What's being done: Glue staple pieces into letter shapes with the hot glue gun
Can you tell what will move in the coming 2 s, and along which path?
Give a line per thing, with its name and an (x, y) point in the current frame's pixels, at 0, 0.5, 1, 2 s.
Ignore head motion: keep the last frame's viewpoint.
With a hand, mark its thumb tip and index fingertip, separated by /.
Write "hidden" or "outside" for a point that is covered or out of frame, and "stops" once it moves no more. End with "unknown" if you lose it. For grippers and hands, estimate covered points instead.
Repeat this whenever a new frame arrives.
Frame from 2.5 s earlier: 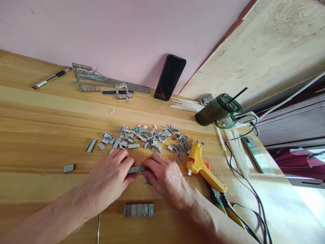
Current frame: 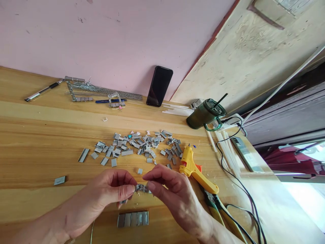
short narrow staple strip: (128, 195) (107, 169) (95, 178) (95, 178)
narrow staple strip: (145, 189) (148, 189) (144, 193) (132, 189)
left hand: (137, 184)/(134, 188) (107, 167)/(109, 170) (131, 198)/(133, 192) (138, 179)/(138, 183)
right hand: (148, 181)/(143, 183) (153, 194)/(151, 191) (146, 201)/(146, 202) (187, 175)/(189, 158)

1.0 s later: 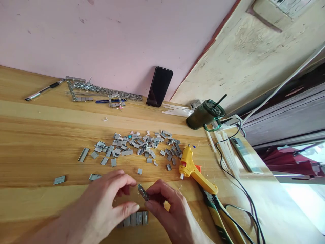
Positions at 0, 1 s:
narrow staple strip: (144, 193) (132, 189)
left hand: (130, 198)/(133, 191) (138, 179)/(138, 183)
right hand: (145, 201)/(146, 202) (186, 175)/(189, 159)

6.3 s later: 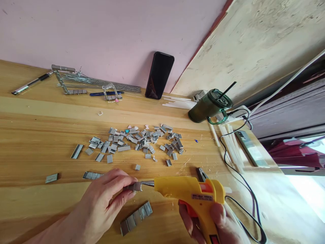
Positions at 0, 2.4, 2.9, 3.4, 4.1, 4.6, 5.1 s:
yellow hot glue gun: (193, 196) hidden hidden (213, 196) (205, 173) stops
narrow staple strip: (133, 187) (132, 186) (132, 185) (128, 179) (125, 173) (124, 168) (132, 180)
small staple piece: (137, 167) (137, 167) (137, 167) (137, 167) (137, 167) (139, 169) (142, 178)
left hand: (131, 186)/(138, 185) (132, 186)/(138, 183) (131, 186)/(137, 183) (127, 180)/(131, 178) (125, 174)/(126, 173) (119, 169)/(124, 169) (123, 181)/(127, 184)

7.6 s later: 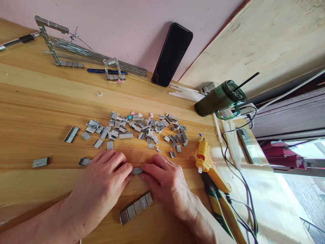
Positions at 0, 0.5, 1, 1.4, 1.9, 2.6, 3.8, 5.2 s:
narrow staple strip: (135, 171) (136, 171) (134, 172) (136, 171) (136, 171) (136, 171) (136, 171) (127, 158)
small staple piece: (141, 170) (141, 170) (142, 170) (142, 170) (142, 170) (141, 170) (141, 170) (134, 144)
left hand: (125, 169)/(128, 175) (129, 165)/(128, 164) (125, 173)/(129, 172) (128, 168)/(129, 174) (129, 168)/(131, 174) (130, 170)/(131, 174) (126, 169)/(129, 175) (127, 157)/(128, 155)
right hand: (143, 169)/(139, 171) (144, 172)/(140, 167) (147, 170)/(142, 168) (146, 169)/(141, 171) (145, 169)/(140, 172) (147, 170)/(140, 170) (145, 171)/(139, 173) (153, 169)/(145, 163)

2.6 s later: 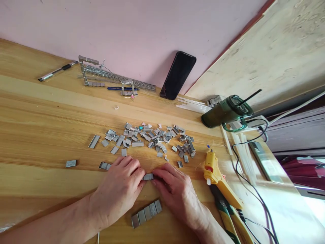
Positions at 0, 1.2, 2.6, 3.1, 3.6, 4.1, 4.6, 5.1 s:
narrow staple strip: (147, 177) (146, 177) (142, 163) (141, 167) (145, 183) (141, 188) stops
small staple piece: (151, 176) (151, 177) (147, 152) (147, 154) (149, 181) (151, 183) stops
small staple piece: (160, 155) (160, 155) (160, 155) (160, 155) (160, 155) (158, 160) (160, 163) (158, 163)
left hand: (141, 176)/(142, 180) (137, 175)/(140, 181) (143, 162)/(141, 161) (142, 164)/(146, 162) (136, 181)/(141, 184) (128, 150)/(131, 153) (120, 145)/(121, 151) (122, 146)/(121, 150)
right hand: (156, 177)/(150, 177) (155, 178)/(149, 179) (162, 176)/(155, 170) (160, 177)/(153, 171) (170, 162)/(164, 160) (163, 164)/(159, 164) (164, 165)/(161, 170) (152, 187)/(148, 180)

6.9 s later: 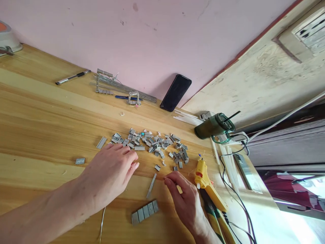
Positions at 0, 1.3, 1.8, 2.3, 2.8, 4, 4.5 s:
small staple piece: (175, 168) (175, 168) (175, 168) (172, 178) (166, 195) (157, 204) (159, 205)

